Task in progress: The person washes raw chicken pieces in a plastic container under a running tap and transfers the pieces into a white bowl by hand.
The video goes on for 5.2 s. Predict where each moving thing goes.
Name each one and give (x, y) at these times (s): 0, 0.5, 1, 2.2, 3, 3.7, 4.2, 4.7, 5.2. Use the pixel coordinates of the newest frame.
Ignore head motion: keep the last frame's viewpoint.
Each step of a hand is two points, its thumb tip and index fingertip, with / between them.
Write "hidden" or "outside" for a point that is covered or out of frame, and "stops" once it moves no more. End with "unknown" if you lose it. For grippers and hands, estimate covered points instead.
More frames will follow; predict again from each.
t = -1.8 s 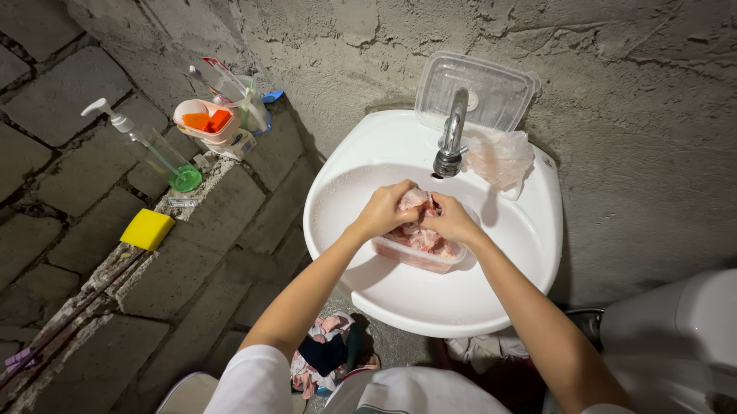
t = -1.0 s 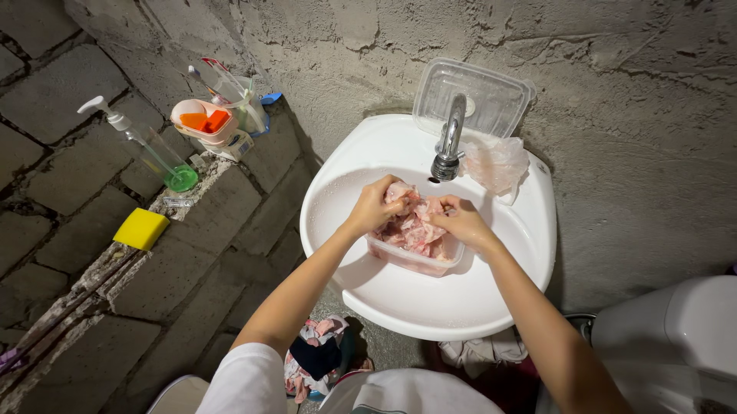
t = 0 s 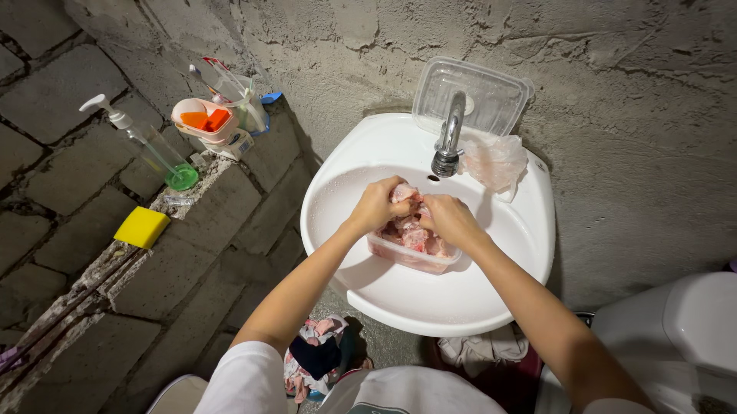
left hand: (412, 207)/(406, 188) (405, 208)/(406, 187) (401, 206)/(406, 185) (412, 189)/(398, 182) (399, 183)/(400, 192) (414, 202)/(410, 193) (413, 196)/(406, 192) (410, 219)/(402, 190) (410, 203)/(410, 186)
right hand: (424, 219)/(430, 210) (424, 218)/(425, 208) (429, 212)/(428, 206) (415, 232)/(421, 217) (411, 228)/(411, 192) (406, 218)/(409, 207) (410, 212)/(416, 193) (411, 251)/(423, 245) (426, 236)/(434, 214)

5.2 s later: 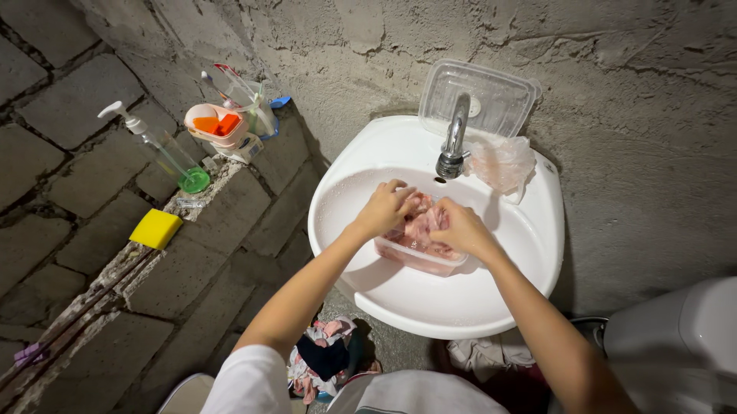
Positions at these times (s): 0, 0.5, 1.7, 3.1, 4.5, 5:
left hand: (416, 204)/(416, 187) (417, 204)/(414, 190) (417, 209)/(415, 198) (409, 209)/(411, 196) (422, 213)/(407, 200) (410, 227)/(399, 206)
right hand: (432, 236)/(440, 215) (418, 215)/(425, 209) (420, 221)/(426, 215) (425, 213)/(428, 200) (425, 206)/(432, 196) (435, 250)/(435, 227)

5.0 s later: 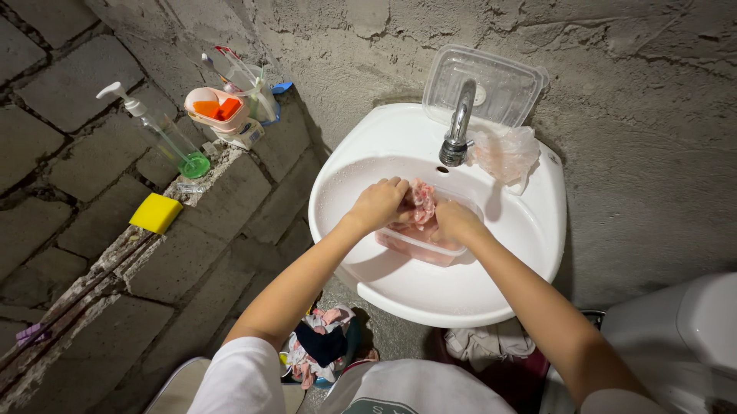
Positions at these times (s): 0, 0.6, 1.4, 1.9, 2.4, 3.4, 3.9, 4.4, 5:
raw chicken pieces: (421, 210) (427, 217) (424, 225) (438, 216) (444, 229) hidden hidden hidden hidden
left hand: (411, 217)/(401, 195) (415, 238)/(420, 224) (411, 218)/(408, 209) (411, 207)/(412, 184) (381, 288)/(380, 261) outside unknown
right hand: (435, 241)/(436, 217) (444, 234)/(429, 203) (437, 209)/(428, 192) (452, 198)/(448, 193) (371, 249)/(373, 245) outside unknown

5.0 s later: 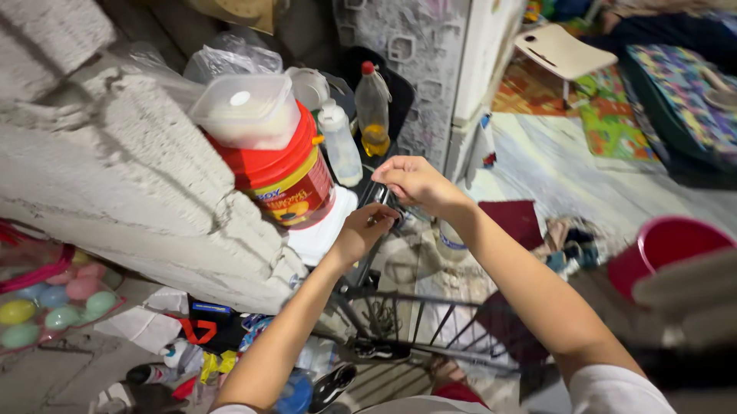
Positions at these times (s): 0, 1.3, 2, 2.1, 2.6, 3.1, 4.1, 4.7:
small white plastic cup: (306, 87) (306, 87) (306, 87) (306, 87) (306, 87) (306, 87) (312, 57) (306, 79)
left hand: (391, 222)/(396, 217) (368, 136)/(366, 130) (378, 53)/(377, 49) (385, 54)/(383, 50) (370, 110)/(363, 90) (353, 94)/(349, 79) (356, 99)/(352, 87) (363, 101)/(360, 89)
right hand: (379, 176)/(376, 180) (335, 116)/(338, 87) (372, 33)/(367, 24) (382, 27)/(377, 19) (388, 55)/(386, 45) (368, 43)/(366, 37) (314, 40)/(318, 39) (317, 82)/(314, 73)

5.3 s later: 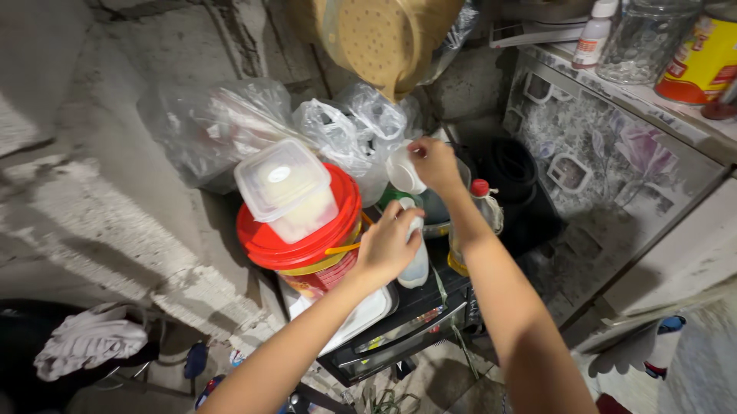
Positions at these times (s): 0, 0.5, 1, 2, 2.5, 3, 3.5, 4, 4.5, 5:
left hand: (416, 234)/(420, 216) (371, 222)/(377, 202) (383, 198)/(387, 180) (421, 207)/(428, 194) (419, 277)/(427, 262) outside outside outside outside (432, 398)/(440, 386)
right hand: (411, 153)/(410, 146) (358, 177)/(366, 172) (414, 168)/(422, 151) (438, 245)/(453, 225) (425, 266)/(437, 238) outside outside outside outside (452, 372)/(453, 369)

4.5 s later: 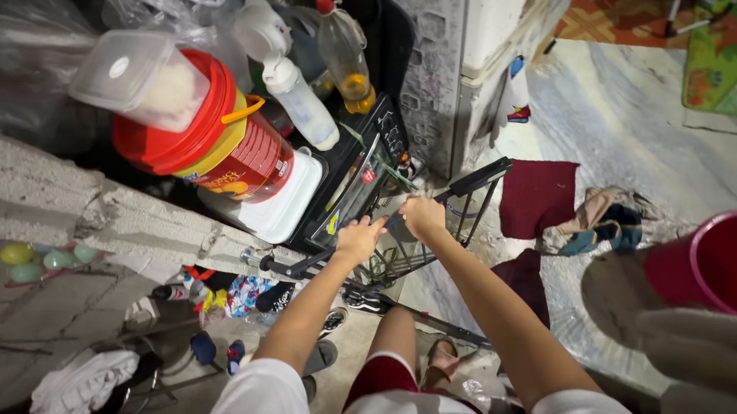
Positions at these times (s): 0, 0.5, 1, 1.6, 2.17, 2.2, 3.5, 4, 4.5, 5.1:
small white plastic cup: (261, 32) (261, 32) (261, 32) (260, 25) (277, 33) (277, 33) (271, 9) stops
black metal safety gate: (397, 239) (378, 223) stops
white plastic bag: (184, 17) (184, 17) (184, 17) (184, 17) (184, 17) (184, 17) outside outside outside outside
left hand: (383, 230)/(387, 218) (382, 192)/(385, 185) (343, 21)/(344, 12) outside (272, 5)/outside (270, 4)/outside outside outside (180, 7)/(169, 2) (144, 57)/(130, 47)
right hand: (405, 215)/(401, 214) (386, 166)/(386, 165) outside (338, 11)/(336, 18) (303, 2)/outside outside outside outside (221, 30)/(183, 14) outside

